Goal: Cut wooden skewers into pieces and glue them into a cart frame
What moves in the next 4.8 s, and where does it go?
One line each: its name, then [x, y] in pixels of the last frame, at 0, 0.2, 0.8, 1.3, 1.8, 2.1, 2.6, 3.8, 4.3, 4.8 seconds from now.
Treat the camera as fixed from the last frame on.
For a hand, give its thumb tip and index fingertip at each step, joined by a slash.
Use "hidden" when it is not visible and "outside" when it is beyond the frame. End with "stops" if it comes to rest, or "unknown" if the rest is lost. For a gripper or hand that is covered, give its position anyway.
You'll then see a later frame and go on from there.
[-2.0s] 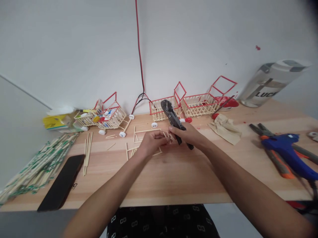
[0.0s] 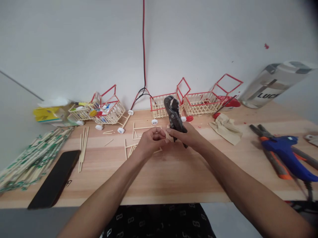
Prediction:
black cutting pliers: [174, 116] [180, 113] [181, 113] [180, 114] [171, 118] [186, 124] [190, 138] [192, 145] [188, 141] [189, 142]
short wooden skewer pieces: [167, 135] [170, 133] [170, 131] [169, 132] [164, 135] [166, 131] [173, 138] [176, 141] [172, 140] [175, 142]
left hand: [171, 141]/[165, 137] [171, 139]/[167, 134] [172, 138]/[166, 133] [172, 139]/[165, 135] [169, 134]/[167, 136] [168, 134]/[167, 137] [175, 142]/[172, 143] [177, 146]/[177, 150] [175, 143]/[177, 142] [177, 145]/[179, 144]
right hand: [167, 130]/[172, 134] [169, 127]/[173, 132] [169, 125]/[172, 132] [168, 127]/[171, 134] [167, 130]/[173, 134] [183, 133]/[187, 136] [189, 148]/[198, 146] [190, 154]/[202, 156] [185, 150]/[200, 156] [186, 151]/[201, 157]

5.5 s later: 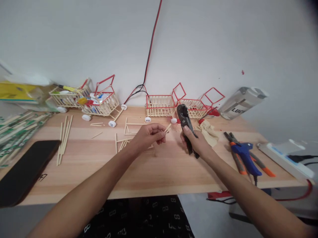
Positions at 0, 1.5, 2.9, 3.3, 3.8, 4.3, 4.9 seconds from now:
black cutting pliers: [186, 126] [179, 117] [175, 119] [176, 118] [176, 118] [181, 116] [179, 117]
short wooden skewer pieces: [167, 130] [128, 116] [158, 127] [163, 131] [165, 134] [168, 131] [167, 132]
left hand: [168, 135]/[168, 135] [130, 114]/[131, 117] [159, 129]/[155, 132] [165, 129]/[162, 133] [172, 129]/[167, 135] [171, 135]/[169, 139] [170, 137]/[168, 141]
right hand: [183, 127]/[184, 142] [173, 121]/[168, 127] [166, 126]/[167, 134] [167, 127]/[168, 132] [169, 127]/[168, 131] [171, 124]/[171, 129] [168, 127]/[169, 129]

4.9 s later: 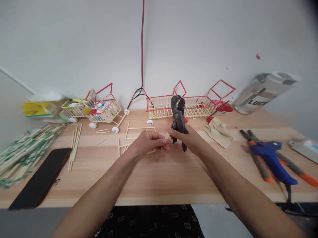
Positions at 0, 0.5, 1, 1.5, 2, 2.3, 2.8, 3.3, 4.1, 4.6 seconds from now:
black cutting pliers: [178, 118] [179, 118] [179, 119] [178, 119] [173, 122] [180, 123] [188, 139] stops
right hand: [168, 130]/[170, 132] [167, 130]/[169, 132] [168, 130]/[172, 136] [168, 131]/[171, 137] [165, 133]/[170, 139] [176, 130]/[177, 138] [186, 144]/[186, 152] [185, 145]/[192, 156] [186, 147]/[195, 157] [186, 148]/[201, 158]

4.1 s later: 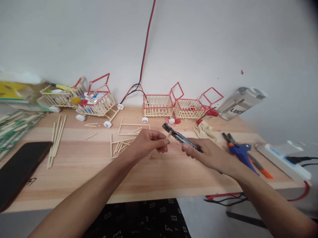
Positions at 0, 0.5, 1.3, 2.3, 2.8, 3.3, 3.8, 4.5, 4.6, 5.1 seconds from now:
short wooden skewer pieces: [169, 136] [169, 136] [168, 136] [168, 134] [167, 133] [168, 133] [168, 133] [167, 134] [168, 133] [164, 131]
left hand: [171, 142]/[169, 146] [171, 143]/[168, 148] [172, 142]/[168, 146] [170, 138]/[169, 142] [168, 137]/[168, 139] [168, 137]/[167, 136] [168, 137]/[167, 135] [168, 138]/[168, 136] [168, 137]/[168, 136] [166, 134]/[165, 138]
right hand: [182, 145]/[188, 154] [182, 146]/[194, 156] [181, 143]/[195, 156] [183, 142]/[186, 158] [181, 141]/[184, 158] [182, 142]/[186, 158] [181, 143]/[186, 157] [179, 144]/[190, 155] [179, 143]/[190, 155] [184, 134]/[178, 150]

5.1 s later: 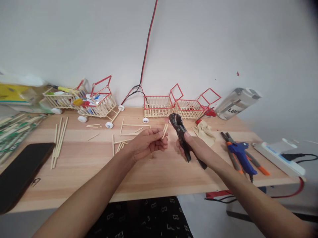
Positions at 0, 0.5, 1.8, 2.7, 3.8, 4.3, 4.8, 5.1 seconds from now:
black cutting pliers: [182, 135] [172, 115] [175, 118] [175, 117] [178, 116] [176, 116] [170, 118] [174, 118]
short wooden skewer pieces: [165, 131] [158, 128] [135, 119] hidden hidden hidden hidden hidden
long wooden skewer: hidden hidden hidden hidden hidden hidden [129, 132] [161, 135]
left hand: [167, 134]/[166, 137] [160, 129]/[158, 133] [134, 123]/[134, 125] [61, 140]/[60, 145] unknown
right hand: [184, 133]/[179, 149] [178, 111]/[164, 124] [179, 117]/[167, 125] [179, 114]/[167, 125] [181, 114]/[168, 124] [178, 117]/[165, 126] [163, 125]/[157, 126] [165, 124]/[163, 130]

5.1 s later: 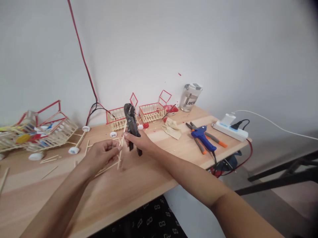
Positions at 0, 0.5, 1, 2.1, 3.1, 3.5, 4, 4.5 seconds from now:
black cutting pliers: [132, 125] [137, 123] [140, 122] [136, 122] [134, 125] [132, 127] [133, 127] [130, 131]
short wooden skewer pieces: hidden hidden hidden [120, 144] [112, 140] [117, 143] [120, 146] [119, 146]
long wooden skewer: [122, 145] [127, 140] [129, 136] [132, 140] [128, 123] [124, 130] [125, 132] [123, 138]
left hand: [124, 149]/[118, 153] [126, 148]/[126, 150] [126, 149]/[128, 155] [120, 147]/[122, 151] [115, 141]/[117, 148] [119, 144]/[122, 150] [121, 145]/[125, 151] [122, 144]/[124, 152]
right hand: [122, 133]/[125, 140] [127, 130]/[129, 137] [130, 127]/[134, 132] [126, 130]/[128, 131] [125, 130]/[127, 134] [123, 133]/[126, 137] [123, 137]/[127, 145] [120, 141]/[126, 145]

